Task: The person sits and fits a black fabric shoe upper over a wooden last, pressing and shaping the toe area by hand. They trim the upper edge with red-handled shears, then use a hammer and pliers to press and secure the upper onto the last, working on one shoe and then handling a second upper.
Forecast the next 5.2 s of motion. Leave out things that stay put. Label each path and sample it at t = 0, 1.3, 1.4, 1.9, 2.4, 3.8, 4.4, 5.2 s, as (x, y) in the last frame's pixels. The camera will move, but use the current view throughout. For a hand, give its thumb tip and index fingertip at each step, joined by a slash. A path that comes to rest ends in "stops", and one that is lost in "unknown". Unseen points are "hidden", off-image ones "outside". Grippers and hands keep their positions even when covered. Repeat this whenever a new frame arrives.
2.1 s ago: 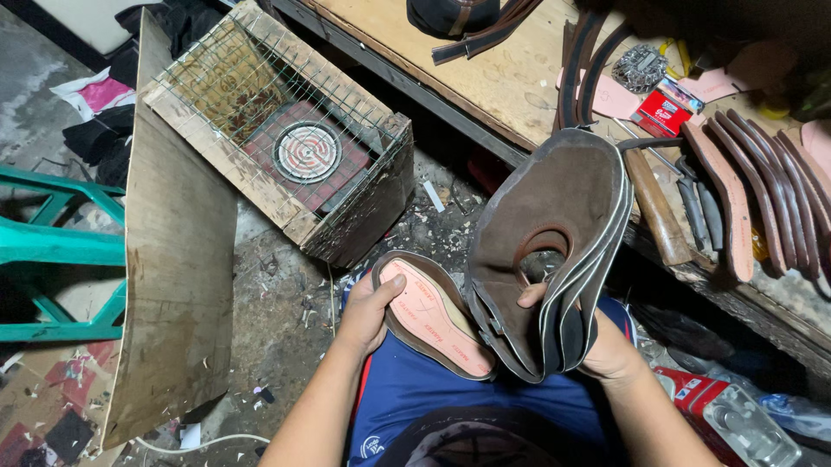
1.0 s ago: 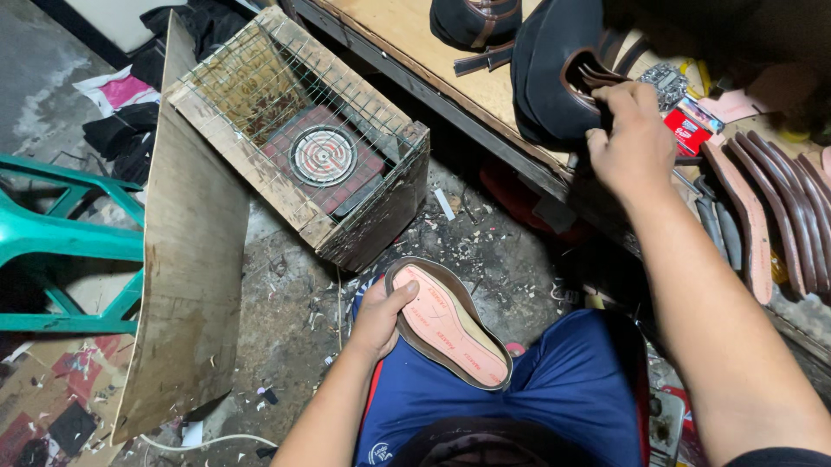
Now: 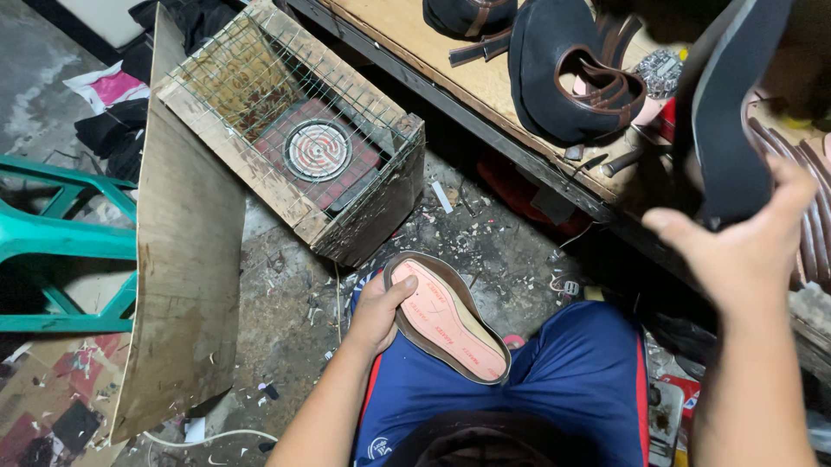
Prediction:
black upper with grey-brown lining: (734, 110) (509, 280) (509, 282) (508, 288) (495, 302) (512, 269) (500, 277) (527, 348)
right hand: (657, 215)/(764, 168) (572, 303)/(553, 287) (573, 305)/(552, 290) (572, 307)/(553, 299) (569, 312)/(548, 300) (566, 315)/(560, 289) (487, 325)/(497, 305) (601, 332)/(571, 362)

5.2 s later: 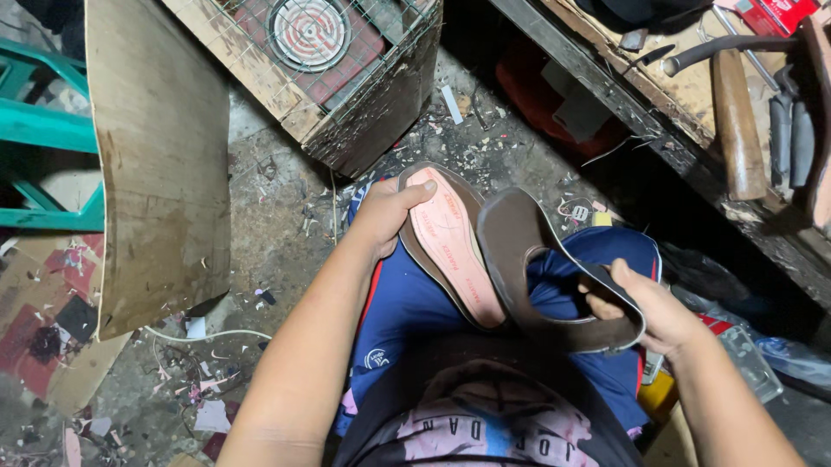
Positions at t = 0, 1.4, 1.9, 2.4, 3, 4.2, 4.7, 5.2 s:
wooden last with pink insole and black upper: (452, 246) (446, 255) (420, 253) (420, 255) (420, 253) (418, 250) (440, 263) (456, 272)
stack of black uppers with grey-brown lining: (643, 13) (643, 13) (643, 13) (643, 13) outside (629, 311) (648, 358) (633, 355)
black upper with grey-brown lining: (556, 272) (547, 285) (645, 222) (813, 132) stops
left hand: (430, 187)/(439, 182) (462, 188)/(474, 184) (414, 177)/(426, 179) (408, 178)/(421, 182) (407, 177)/(419, 179) (405, 178)/(418, 179) (439, 192)/(450, 188) (469, 207)/(481, 203)
right hand: (622, 259)/(580, 287) (527, 238)/(526, 225) (681, 178)/(665, 165) outside outside (724, 316)/(679, 324) (689, 356)/(717, 326) (649, 340)/(689, 307)

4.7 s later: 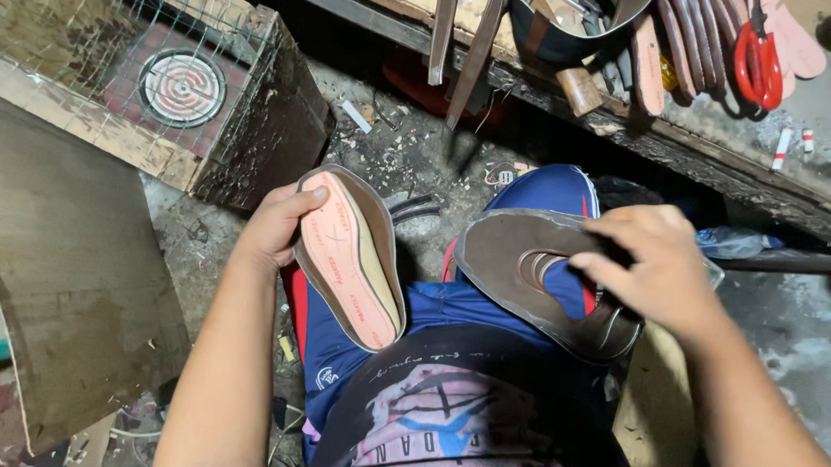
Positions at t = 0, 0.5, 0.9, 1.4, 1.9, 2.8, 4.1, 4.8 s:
wooden last with pink insole and black upper: (351, 259) (360, 262) (361, 258) (363, 256) (360, 257) (334, 270) (345, 253) (323, 212)
stack of black uppers with grey-brown lining: (548, 279) (532, 281) (532, 277) (542, 276) (525, 294) outside outside outside
left hand: (323, 193)/(337, 187) (347, 196)/(362, 190) (345, 191)/(358, 189) (348, 190)/(360, 186) (343, 191)/(355, 187) (287, 210)/(303, 201) (288, 205)/(298, 191) (286, 193)/(293, 180)
right hand: (583, 265)/(596, 229) (547, 263)/(564, 220) (557, 265)/(572, 261) (545, 317)/(537, 298) (544, 305)/(537, 287) outside outside outside

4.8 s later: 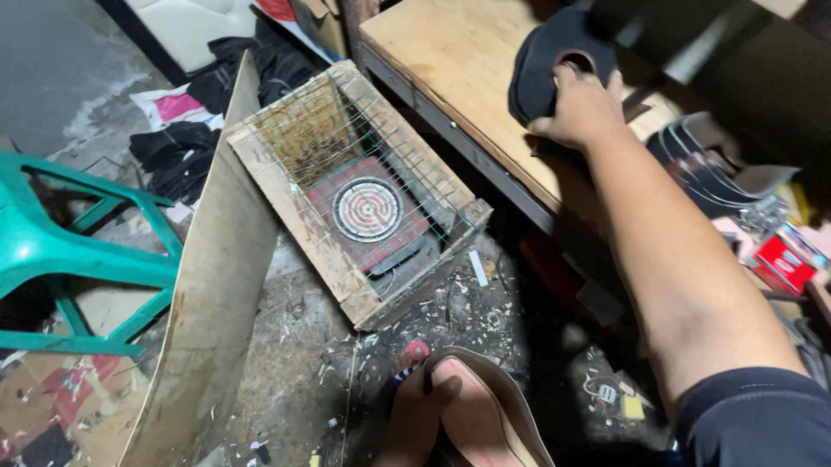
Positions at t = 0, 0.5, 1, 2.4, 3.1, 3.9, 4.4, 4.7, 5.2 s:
wooden last with pink insole and black upper: (480, 415) (493, 432) (495, 444) (494, 450) (492, 450) (493, 443) (488, 447) stops
stack of black uppers with brown lining: (561, 67) (609, 129) (705, 458) (631, 186) (567, 157) stops
black upper with brown lining: hidden hidden hidden hidden (656, 92) (640, 441) (638, 453) (633, 464) (614, 464)
right hand: (523, 130)/(549, 63) (638, 186)/(644, 120) outside (669, 299)/(701, 254) (661, 140)/(641, 130) outside outside outside outside

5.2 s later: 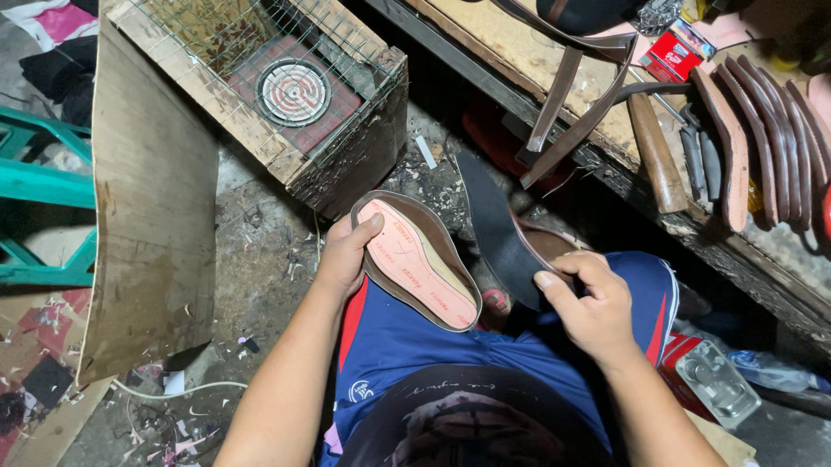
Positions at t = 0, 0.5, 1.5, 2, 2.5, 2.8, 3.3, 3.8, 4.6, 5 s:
black upper with brown lining: (509, 236) (543, 235) (531, 218) (521, 224) (525, 226) (513, 228) (510, 227) (515, 229) (509, 229) (506, 232)
right hand: (543, 279)/(553, 271) (606, 246)/(589, 265) (538, 310)/(551, 303) (530, 311)/(542, 303) (570, 271)/(567, 270) (578, 241)/(566, 255) (572, 243)/(557, 255) (573, 241)/(556, 256) (541, 271)/(549, 270) (537, 270)/(544, 269)

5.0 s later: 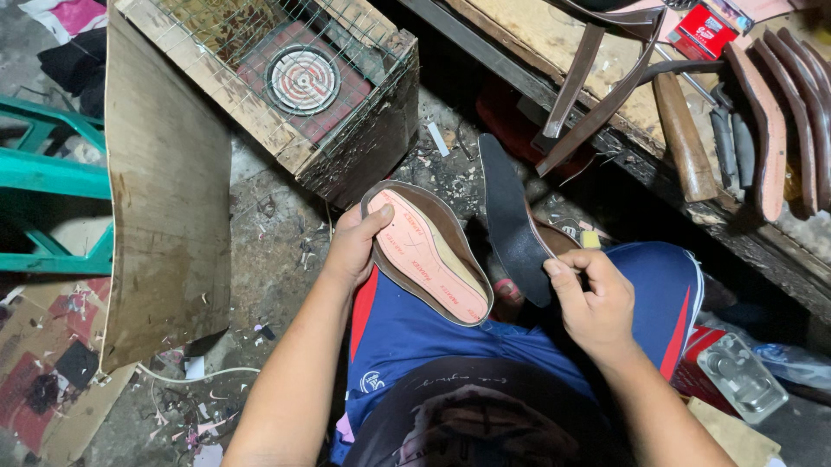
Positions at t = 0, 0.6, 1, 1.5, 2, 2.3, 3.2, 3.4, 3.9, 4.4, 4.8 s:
wooden last with pink insole and black upper: (427, 253) (426, 254) (426, 254) (425, 254) (425, 254) (425, 254) (424, 253) (437, 253) (456, 265) (440, 262) (432, 253)
black upper with brown lining: (519, 224) (516, 239) (513, 242) (510, 245) (513, 244) (518, 239) (778, 86) (771, 104) stops
left hand: (387, 210)/(397, 197) (386, 210)/(395, 198) (385, 211)/(395, 197) (385, 210)/(394, 197) (383, 210)/(394, 197) (382, 210)/(393, 196) (379, 208)/(388, 194) (368, 201)/(384, 180) (412, 210)/(441, 203) (368, 236)/(434, 218) (356, 233)/(422, 210)
right hand: (552, 263)/(560, 262) (568, 257)/(560, 257) (560, 259)/(553, 260) (562, 257)/(554, 260) (566, 254)/(558, 257) (572, 254)/(564, 252) (723, 187)/(742, 176) (559, 253)/(528, 253) (494, 345)/(491, 269) (499, 324)/(490, 275) (494, 337)/(512, 295)

